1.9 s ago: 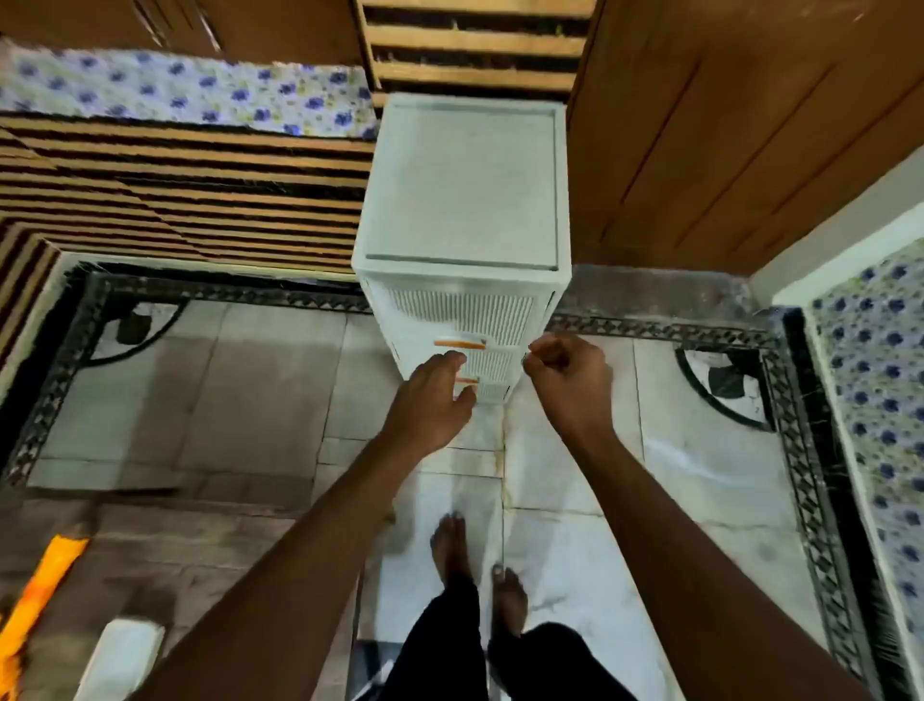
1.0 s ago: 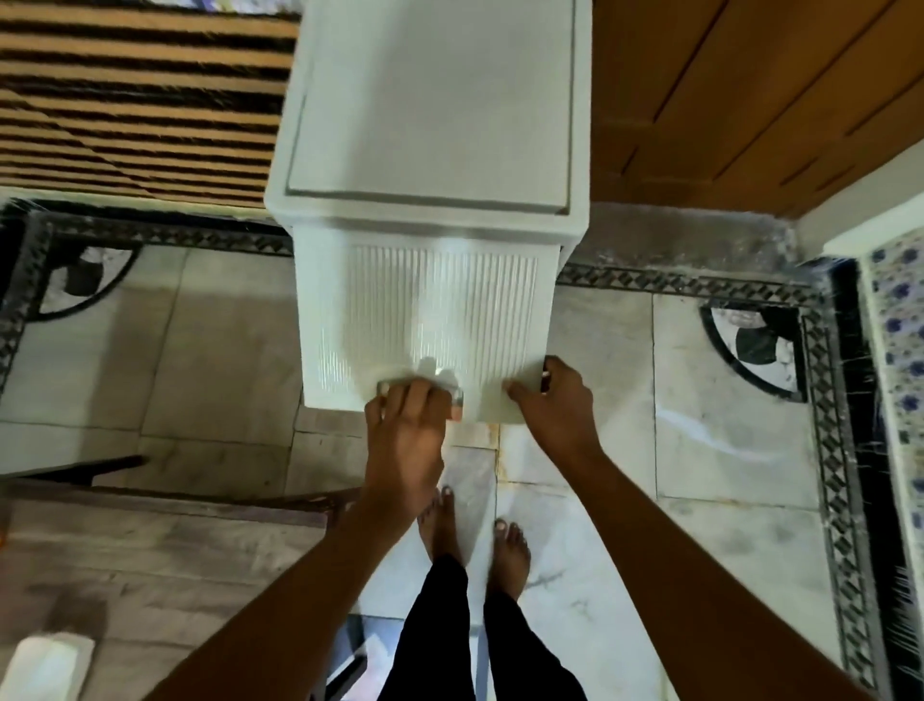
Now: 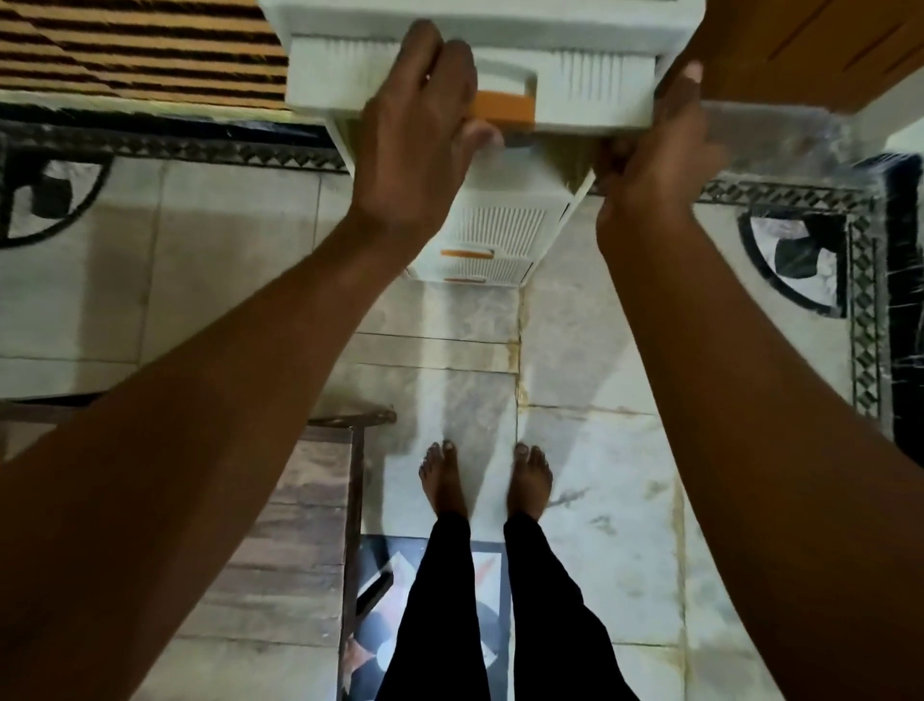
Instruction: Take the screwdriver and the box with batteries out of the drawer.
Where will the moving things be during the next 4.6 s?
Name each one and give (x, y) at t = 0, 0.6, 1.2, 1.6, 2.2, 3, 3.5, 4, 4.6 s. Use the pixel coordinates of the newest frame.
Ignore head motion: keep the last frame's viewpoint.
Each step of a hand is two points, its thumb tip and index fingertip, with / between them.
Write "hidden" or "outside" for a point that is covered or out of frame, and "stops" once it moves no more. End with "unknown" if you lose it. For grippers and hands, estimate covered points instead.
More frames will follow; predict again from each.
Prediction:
white ribbed drawer flap with orange handle: (484, 84) (474, 88) (474, 88) (474, 88) (474, 88) (493, 83) (477, 201) (478, 141) (479, 127)
yellow screwdriver: hidden (455, 132) (452, 199) (450, 256) outside outside stops
small blue box with batteries: hidden (508, 138) (519, 156) (525, 254) outside outside stops
left hand: (499, 125)/(454, 101) (441, 176)/(433, 163) unknown
right hand: (667, 76)/(649, 120) (518, 161)/(538, 172) (519, 171)/(535, 166) (547, 280)/(561, 289) outside (453, 145)/(459, 95) (497, 366)/(476, 333) (484, 247)/(508, 205) (488, 153)/(526, 198)

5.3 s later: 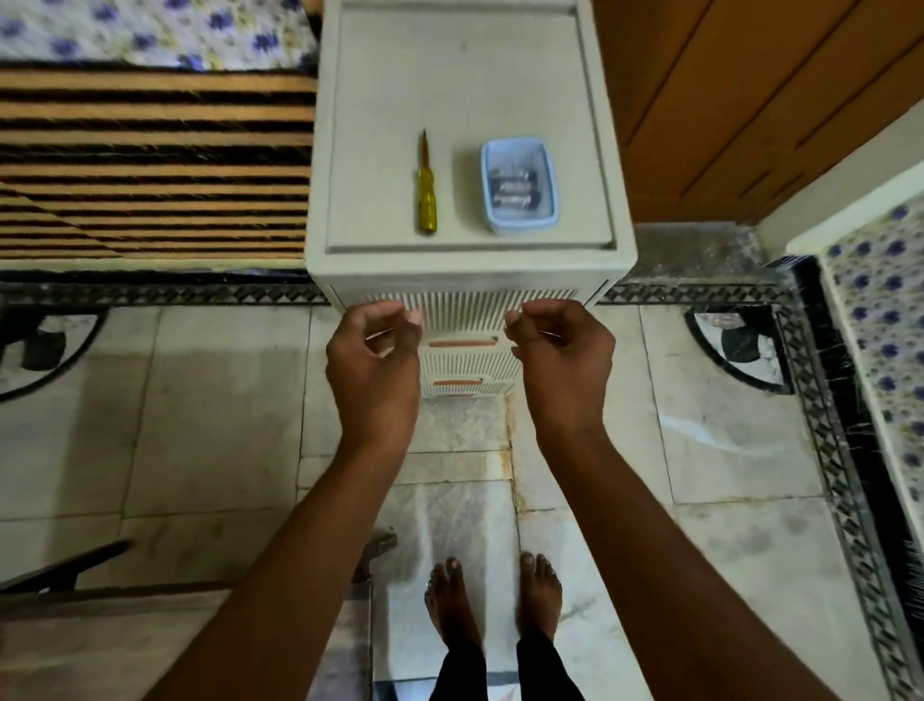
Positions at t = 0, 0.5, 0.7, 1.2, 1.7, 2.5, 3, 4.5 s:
yellow screwdriver: (426, 189) (427, 175) (424, 167) (332, 472) hidden hidden outside outside
small blue box with batteries: (518, 184) (514, 186) (508, 197) (499, 430) hidden hidden outside outside
left hand: (415, 316)/(404, 306) (439, 188)/(393, 168) (420, 204)/(403, 186) (329, 522)/(324, 527) unknown
right hand: (512, 316)/(519, 313) (522, 170)/(553, 189) (524, 183)/(560, 196) (527, 440)/(573, 495) unknown

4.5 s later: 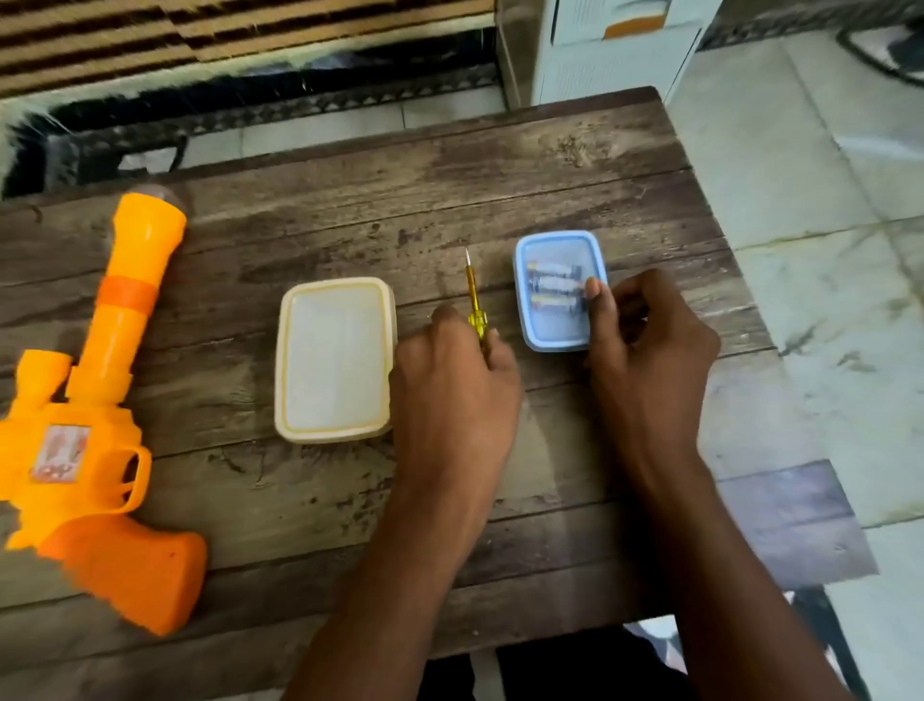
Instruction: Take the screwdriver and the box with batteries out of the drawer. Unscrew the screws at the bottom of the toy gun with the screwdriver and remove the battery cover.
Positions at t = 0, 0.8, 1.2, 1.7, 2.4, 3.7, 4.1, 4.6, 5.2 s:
yellow screwdriver: (476, 315) (336, 529) (248, 501) (233, 461) (138, 490) (44, 537) (76, 522) (45, 552) (55, 556)
orange toy gun: (79, 441) (79, 441) (79, 441) (86, 431) (32, 412) (12, 438) (65, 431) (82, 417) (91, 413)
left hand: (491, 327)/(472, 332) (328, 558)/(330, 558) (5, 525)/outside (95, 484)/(87, 488) (76, 478)/(95, 431) (99, 453)/(66, 469) (131, 449)/(117, 442) (138, 466)/(169, 432) (158, 459)/(176, 431)
right hand: (607, 279)/(611, 314) (416, 543)/(359, 459) (249, 506)/(196, 478) (187, 456)/(171, 448) (96, 517)/(135, 395) (48, 532)/outside (149, 520)/(7, 489) (55, 542)/(8, 519) (80, 531)/outside

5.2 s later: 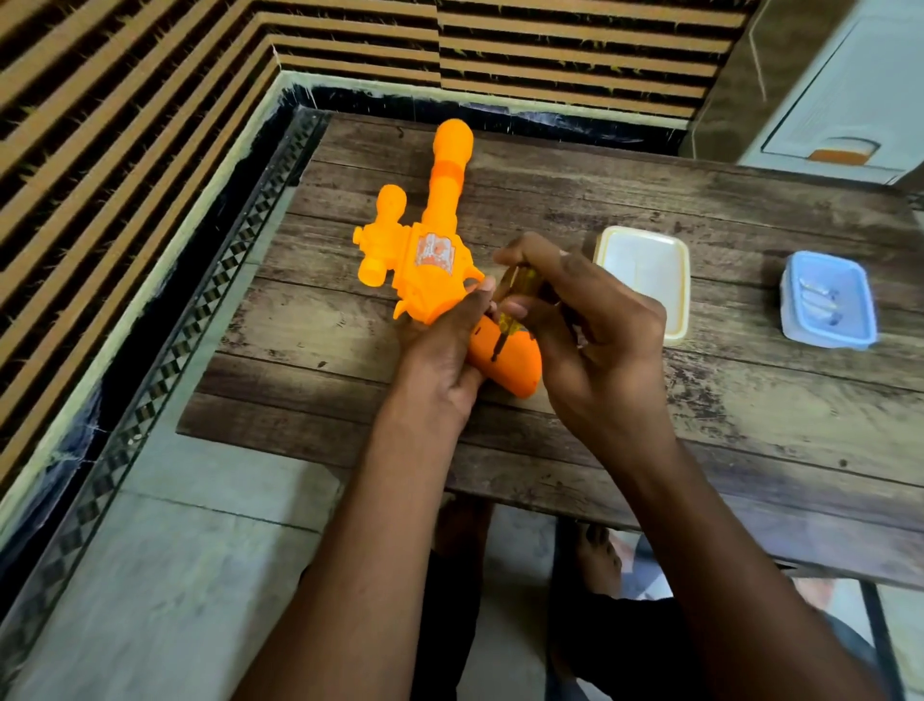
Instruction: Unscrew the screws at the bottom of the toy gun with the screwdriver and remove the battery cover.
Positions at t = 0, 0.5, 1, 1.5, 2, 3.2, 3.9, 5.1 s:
left hand: (495, 305)/(485, 299) (497, 296)/(497, 292) (498, 295)/(495, 284) (500, 299)/(500, 279) (500, 301)/(492, 285) stops
right hand: (525, 300)/(513, 253) (531, 283)/(525, 234) (534, 291)/(524, 239) (540, 296)/(523, 226) (533, 295)/(519, 239) (533, 283)/(522, 241) (520, 284)/(523, 233) (552, 277)/(529, 243)

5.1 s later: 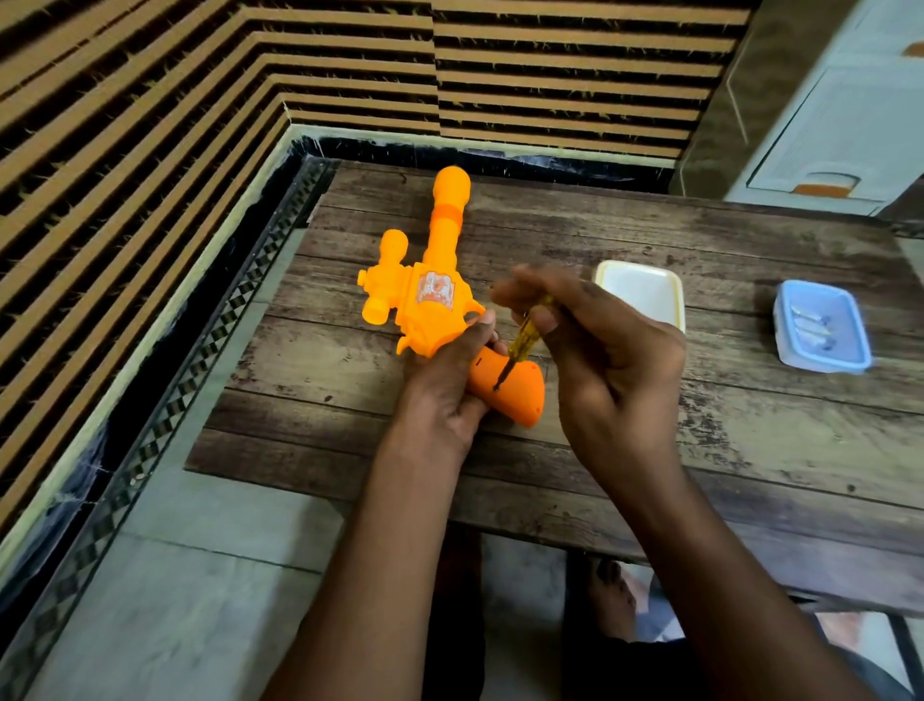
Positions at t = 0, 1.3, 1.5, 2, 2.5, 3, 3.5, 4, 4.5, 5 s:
left hand: (497, 320)/(492, 317) (500, 325)/(511, 315) (503, 320)/(498, 313) (501, 322)/(497, 316) (499, 322)/(501, 317) (499, 328)/(501, 321) (501, 325)/(498, 315) (496, 328)/(501, 322) (501, 323)/(497, 314) (498, 329)/(501, 323)
right hand: (549, 310)/(526, 278) (511, 311)/(524, 272) (532, 311)/(534, 260) (539, 315)/(530, 277) (518, 315)/(526, 271) (520, 317)/(528, 271) (535, 316)/(542, 259) (513, 324)/(521, 281) (535, 314)/(531, 266) (517, 325)/(528, 268)

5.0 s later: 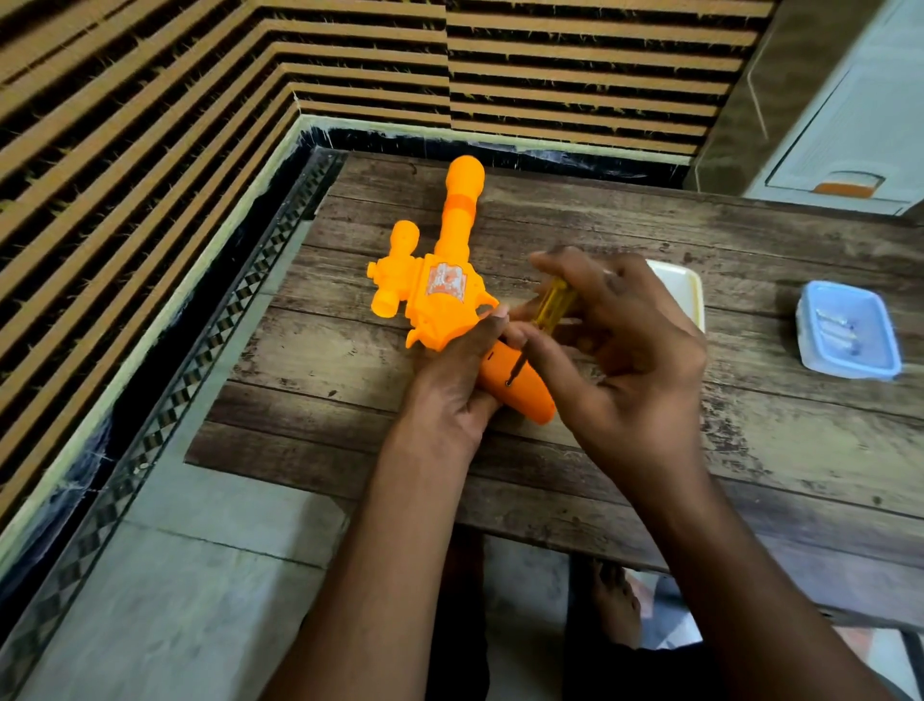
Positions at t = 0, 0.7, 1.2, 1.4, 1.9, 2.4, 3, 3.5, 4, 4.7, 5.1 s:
right hand: (531, 321)/(545, 261) (563, 315)/(564, 248) (549, 316)/(553, 260) (542, 310)/(556, 242) (548, 316)/(558, 246) (553, 313)/(562, 254) (555, 327)/(557, 269) (544, 319)/(569, 227) (559, 312)/(576, 234) (548, 316)/(568, 261) (538, 313)/(554, 250)

